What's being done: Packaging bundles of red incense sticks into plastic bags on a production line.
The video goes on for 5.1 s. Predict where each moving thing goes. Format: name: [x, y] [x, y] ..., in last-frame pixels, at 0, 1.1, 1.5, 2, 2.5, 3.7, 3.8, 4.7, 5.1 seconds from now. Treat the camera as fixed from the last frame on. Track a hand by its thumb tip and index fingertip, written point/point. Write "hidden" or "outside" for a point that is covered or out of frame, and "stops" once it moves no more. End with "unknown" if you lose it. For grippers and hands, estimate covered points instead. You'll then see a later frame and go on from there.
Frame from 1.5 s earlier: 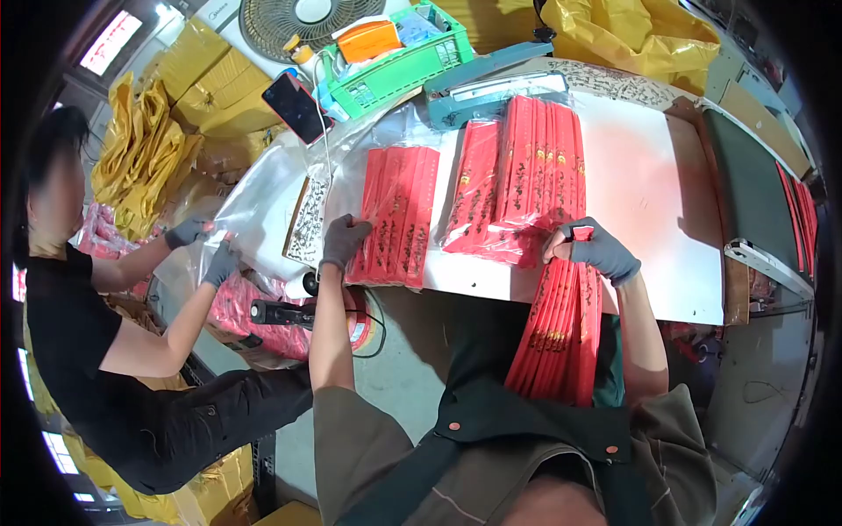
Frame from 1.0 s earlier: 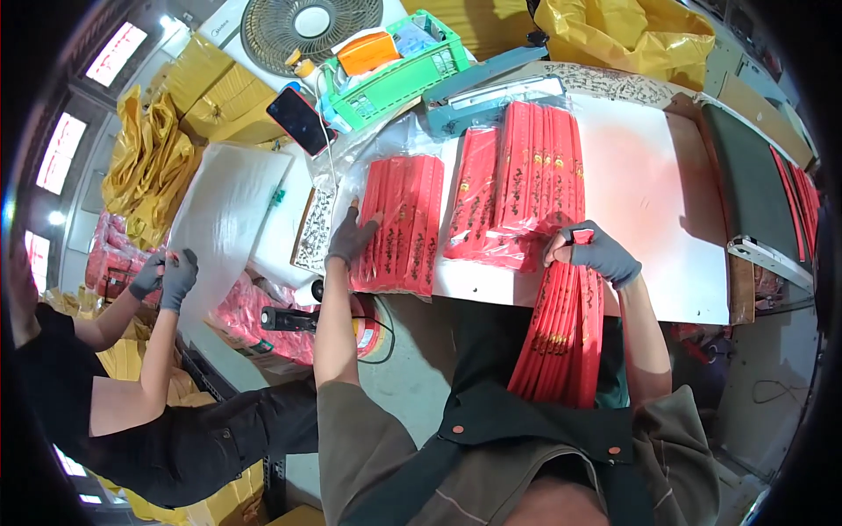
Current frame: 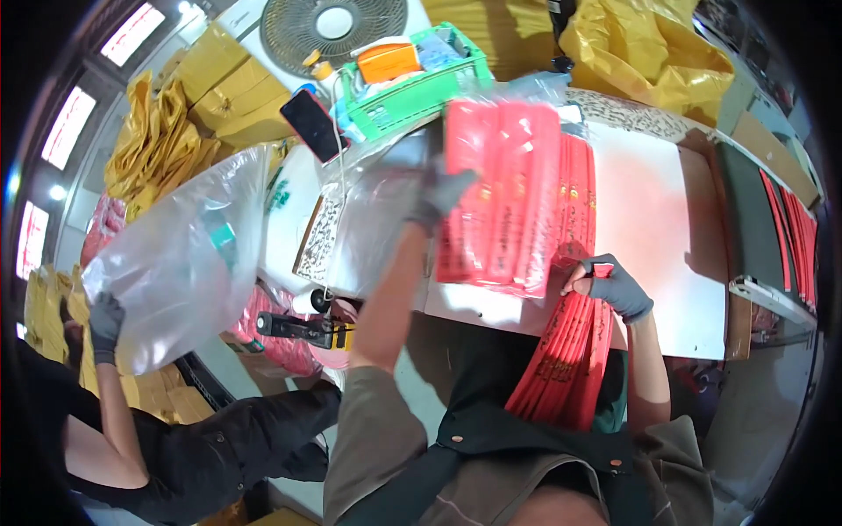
clear packet of red incense sticks: [497, 195] [528, 211] [528, 211] [528, 211] [528, 211] hidden hidden hidden hidden
bundle of red incense sticks: [566, 358] [565, 360] [570, 363] [585, 373] [568, 355] [711, 329] [716, 318] [539, 171] [527, 168]
small clear plastic bag: hidden [413, 214] [497, 235] [548, 249] [569, 308] [716, 317] [717, 305] [539, 171] [527, 168]
left hand: [472, 176]/[466, 169] [422, 238]/[425, 241] [535, 284]/[535, 287] [507, 239]/[511, 238] [538, 386]/[523, 369] [684, 334]/[687, 261] [658, 348]/[670, 281] [517, 161]/[524, 156] [519, 156]/[520, 153]
right hand: [576, 289]/[570, 291] [575, 288]/[562, 280] [564, 288]/[562, 282] [595, 300]/[593, 298] [577, 387]/[583, 338] [711, 325]/[730, 299] [713, 301]/[728, 276] [549, 74]/[555, 66] [546, 82]/[553, 81]

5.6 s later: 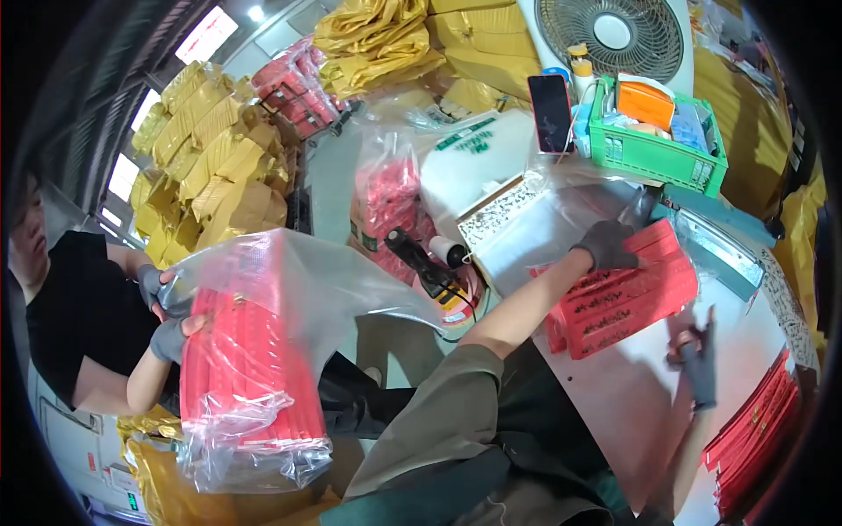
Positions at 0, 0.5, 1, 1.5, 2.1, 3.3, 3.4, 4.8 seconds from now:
bundle of red incense sticks: [624, 289] [621, 326] [652, 354] [662, 348] stops
small clear plastic bag: [624, 289] [621, 326] [652, 354] [662, 348] stops
bundle of red incense sticks: [760, 434] [760, 434] [760, 434] [763, 437] [730, 398] [689, 484] [665, 510] [584, 454]
left hand: [641, 269]/[627, 241] [638, 297]/[607, 265] [673, 306]/[696, 259] [725, 354]/[727, 332] [747, 376]/[749, 339] [657, 519]/[728, 445] outside/[708, 467] [604, 338]/[610, 337]
right hand: [687, 341]/[707, 308] [656, 335]/[657, 323] [730, 386]/[748, 370] unknown

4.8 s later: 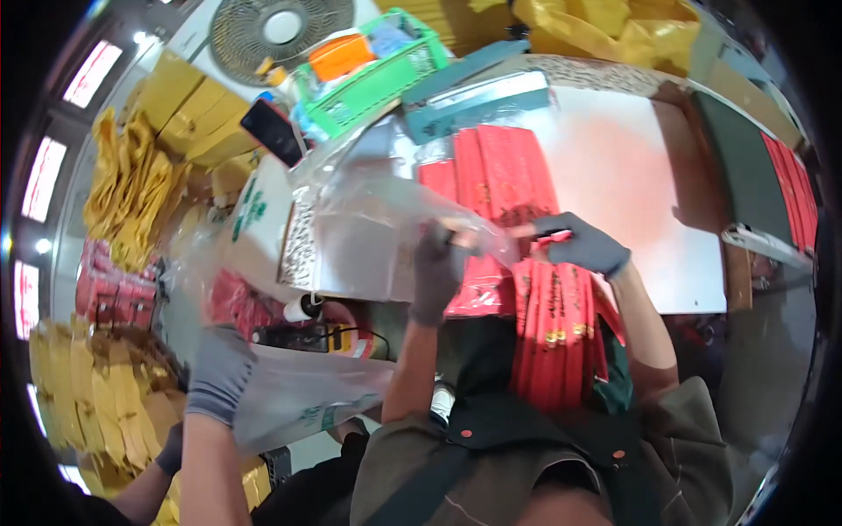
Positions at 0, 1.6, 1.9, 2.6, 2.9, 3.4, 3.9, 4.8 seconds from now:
bundle of red incense sticks: [555, 329] [590, 336] [581, 328] [586, 324] [582, 324] [568, 322] [561, 316] [560, 203]
small clear plastic bag: [414, 221] [538, 217] [581, 279] [594, 269] [587, 269] [577, 265] [556, 279] [549, 187]
left hand: [463, 241]/[466, 236] [587, 301]/[577, 293] [572, 344]/[550, 343] [474, 248]/[474, 235] [568, 381]/[574, 368] [567, 345]/[568, 341] [535, 374]/[529, 377] [537, 201]/[525, 141]
right hand: [547, 253]/[533, 246] [602, 250]/[583, 204] [618, 310]/[592, 276] [591, 346]/[591, 349] [583, 401]/[601, 346] [591, 372]/[597, 369] [599, 343]/[585, 343] [567, 168]/[574, 147]

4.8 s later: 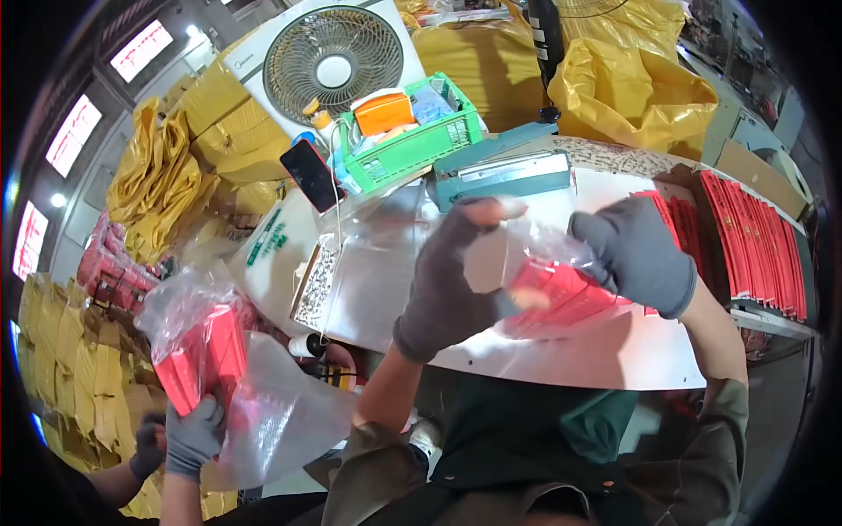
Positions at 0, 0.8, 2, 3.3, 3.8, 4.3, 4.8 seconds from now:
bundle of red incense sticks: [563, 292] [517, 225] [498, 265] stops
small clear plastic bag: [555, 276] [517, 225] [498, 265] stops
bundle of red incense sticks: [737, 243] [737, 243] [737, 243] [596, 304] [626, 312] [616, 308] [542, 399]
left hand: [543, 290]/[540, 240] [502, 205]/[506, 200] [596, 257]/[578, 236] [597, 281]/[592, 267] [608, 373]/[595, 295] [621, 353]/[594, 257] [541, 347]/[535, 327]
right hand: [573, 262]/[581, 242] [532, 131]/[543, 132] [786, 248]/[793, 234] [608, 276]/[612, 256] [601, 381]/[625, 325] [615, 354]/[669, 242] [548, 335]/[538, 330]

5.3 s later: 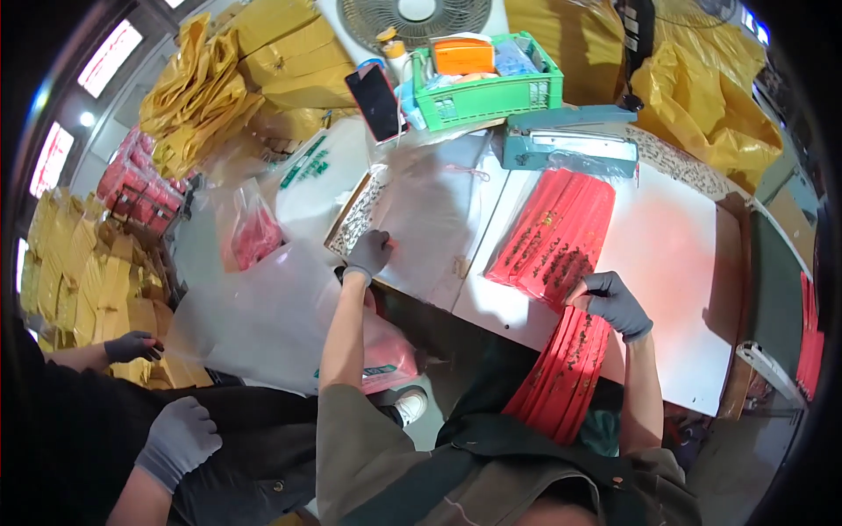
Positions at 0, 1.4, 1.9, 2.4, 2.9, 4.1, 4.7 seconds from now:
bundle of red incense sticks: [553, 237] [553, 237] [553, 237] [553, 237] [553, 237] [537, 299] [516, 328]
small clear plastic bag: [553, 237] [553, 237] [553, 237] [553, 237] [553, 237] [537, 299] [516, 328]
bundle of red incense sticks: [563, 372] [569, 366] [744, 308] [677, 295] [600, 210] [573, 259] [519, 322]
small clear plastic bag: [428, 224] [584, 334] [738, 288] [694, 276] [603, 200] [574, 259] [518, 327]
left hand: [388, 244]/[386, 243] [510, 416]/[510, 411] [680, 192]/[679, 175] [638, 249]/[655, 228] [581, 188]/[585, 182] [554, 234]/[544, 212] [436, 300]/[416, 272]
right hand: [575, 304]/[571, 305] [566, 422]/[562, 390] [752, 308]/[762, 290] [656, 272]/[666, 243] [612, 86]/[631, 64] [600, 250]/[604, 230] [583, 302]/[552, 292]

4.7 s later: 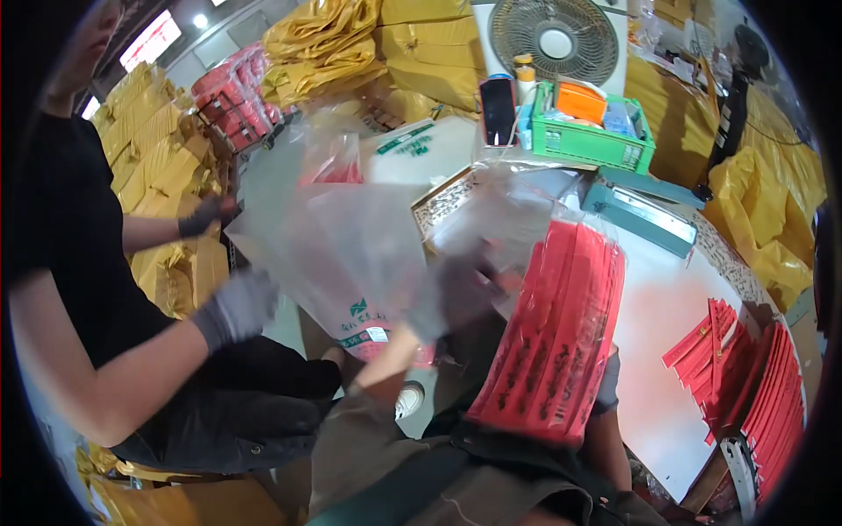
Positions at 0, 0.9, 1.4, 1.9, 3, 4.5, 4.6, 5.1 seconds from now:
bundle of red incense sticks: [546, 342] [300, 191] [335, 315] hidden hidden hidden hidden hidden
small clear plastic bag: [546, 342] [300, 191] [335, 315] hidden hidden hidden hidden hidden
bundle of red incense sticks: [555, 329] [295, 187] [334, 315] hidden hidden hidden hidden hidden
small clear plastic bag: [555, 329] [295, 187] [334, 315] hidden hidden hidden hidden hidden
bundle of red incense sticks: [743, 388] [743, 388] [743, 388] [743, 388] [721, 362] [667, 351] [668, 335] [593, 402]
large translucent bag with green print: [339, 270] [365, 302] [318, 294] [316, 292] [337, 279] stops
left hand: [497, 282]/[488, 255] [304, 310]/[288, 299] [309, 343]/[293, 311] [271, 311]/[280, 296] [699, 313]/[701, 295] [644, 382]/[668, 280] [649, 370]/[669, 271] [625, 388]/[637, 369]
right hand: [610, 339]/[587, 322] [314, 163]/[323, 141] [355, 310]/[357, 305] [331, 269]/[328, 266] [745, 363]/[767, 361] [643, 385]/[692, 331] [666, 365]/[725, 303] [656, 368]/[658, 338]

